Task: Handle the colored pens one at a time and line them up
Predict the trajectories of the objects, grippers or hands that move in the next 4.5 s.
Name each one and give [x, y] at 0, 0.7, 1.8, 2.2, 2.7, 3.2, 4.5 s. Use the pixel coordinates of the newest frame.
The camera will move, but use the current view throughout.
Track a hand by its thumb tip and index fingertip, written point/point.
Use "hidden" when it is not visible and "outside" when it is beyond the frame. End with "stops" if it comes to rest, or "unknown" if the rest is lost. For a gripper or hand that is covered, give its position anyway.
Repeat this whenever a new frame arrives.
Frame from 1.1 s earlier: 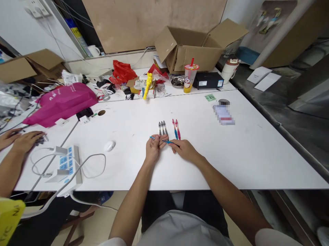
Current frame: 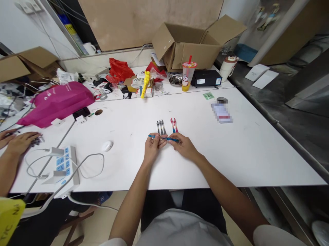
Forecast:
blue pen: [164, 138] [163, 137] [152, 136] [161, 138] [160, 136] stops
left hand: [159, 135]/[159, 136] [158, 133]/[157, 136] [145, 131]/[147, 136] [152, 133]/[153, 135] [147, 132]/[149, 133] [146, 131]/[147, 133] [153, 132]/[154, 135]
right hand: [170, 141]/[169, 140] [172, 139]/[171, 134] [179, 134]/[179, 134] [172, 138]/[173, 141] [175, 137]/[175, 138] [176, 136]/[176, 137] [177, 134]/[176, 139]

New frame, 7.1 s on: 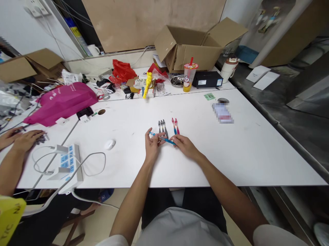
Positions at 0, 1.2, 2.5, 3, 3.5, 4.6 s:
blue pen: [163, 139] [169, 129] stops
pink pen with blue grip: [174, 126] [174, 126] [167, 142] [167, 141] [167, 141] [156, 138]
left hand: [158, 134]/[154, 130] [158, 134]/[161, 135] [162, 135]/[163, 135] [160, 135]/[161, 136] [159, 134]/[160, 135] [147, 133]/[150, 136]
right hand: [173, 139]/[172, 144] [168, 136]/[173, 141] [170, 142]/[173, 150] [171, 145]/[172, 145] [171, 144]/[171, 139] [179, 138]/[181, 136]

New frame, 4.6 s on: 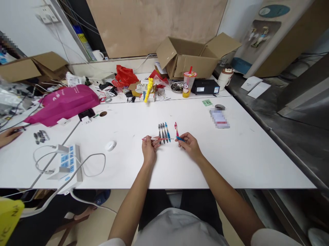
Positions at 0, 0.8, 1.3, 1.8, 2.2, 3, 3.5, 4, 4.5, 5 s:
pink pen with blue grip: [157, 139] [162, 140] [162, 140] [163, 140] [165, 141] [166, 142] [166, 142] [166, 142] [161, 141] [162, 146]
left hand: [148, 135]/[151, 138] [149, 135]/[151, 137] [151, 134]/[152, 137] [157, 136]/[158, 139] [154, 135]/[155, 138] [165, 140]/[163, 139] [163, 139]/[161, 139] [162, 139]/[160, 140] [158, 138]/[151, 133] [160, 139]/[155, 132]
right hand: [179, 141]/[181, 139] [176, 140]/[175, 144] [176, 140]/[176, 145] [178, 140]/[175, 144] [174, 144]/[173, 143] [172, 145]/[171, 145] [173, 144]/[173, 145] [173, 145]/[173, 148] [173, 145]/[171, 146] [172, 147]/[172, 150]

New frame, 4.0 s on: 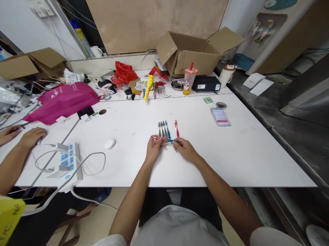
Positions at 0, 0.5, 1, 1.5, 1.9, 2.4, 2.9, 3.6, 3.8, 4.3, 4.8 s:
pink pen with blue grip: [166, 140] [161, 140] [162, 144] [173, 130] stops
pink pen with pink grip: [177, 129] [177, 129] [177, 129] [177, 129] [177, 129] [178, 128] [164, 141] [166, 140] [166, 140] [167, 140] [165, 138]
left hand: [162, 137]/[160, 138] [158, 137]/[151, 131] [159, 137]/[155, 131] [163, 139]/[159, 130] [163, 138]/[165, 138] [162, 137]/[163, 136] [161, 137]/[162, 137] [161, 136]/[162, 137] [162, 136]/[162, 137] [161, 136]/[162, 138] [153, 133]/[155, 136]
right hand: [173, 143]/[173, 146] [173, 143]/[171, 145] [172, 145]/[172, 149] [173, 141]/[176, 148] [170, 136]/[174, 141] [176, 134]/[180, 138] [171, 144]/[172, 150] [173, 143]/[173, 140] [173, 143]/[172, 139] [173, 143]/[172, 140] [178, 140]/[176, 139]

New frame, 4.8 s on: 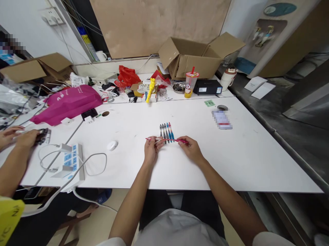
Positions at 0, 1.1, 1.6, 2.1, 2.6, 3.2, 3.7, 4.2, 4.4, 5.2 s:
left hand: [154, 135]/[156, 138] [152, 135]/[153, 137] [160, 137]/[160, 139] [158, 136]/[158, 139] [163, 139]/[163, 139] [163, 138]/[162, 138] [162, 138]/[162, 138] [163, 139]/[162, 138] [163, 139]/[162, 138] [162, 139]/[159, 132]
right hand: [179, 142]/[177, 141] [179, 141]/[178, 143] [176, 144]/[175, 145] [176, 144]/[175, 144] [174, 145]/[173, 143] [175, 144]/[174, 146] [175, 143]/[175, 149] [175, 144]/[175, 152] [174, 146]/[175, 151] [171, 152]/[175, 157]

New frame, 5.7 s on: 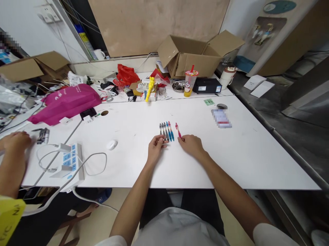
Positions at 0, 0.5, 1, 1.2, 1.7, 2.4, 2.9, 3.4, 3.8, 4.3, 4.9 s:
pink pen with blue grip: [172, 131] [171, 131] [171, 130] [167, 141] [166, 141] [166, 142] [166, 141] [160, 139] [165, 140] [164, 138] [168, 141]
left hand: [163, 138]/[164, 137] [164, 138]/[165, 139] [162, 137]/[163, 136] [162, 137]/[164, 136] [162, 137]/[162, 138] [162, 137]/[160, 139] [157, 136]/[156, 138] [154, 135]/[153, 137] [159, 136]/[157, 137] [153, 135]/[152, 136] [160, 137]/[159, 138]
right hand: [178, 138]/[184, 146] [173, 134]/[176, 137] [173, 136]/[176, 140] [172, 143]/[173, 147] [171, 145]/[172, 147] [173, 144]/[173, 141] [174, 144]/[173, 142] [181, 139]/[180, 139] [176, 142]/[176, 144] [180, 139]/[180, 143] [176, 143]/[174, 143]

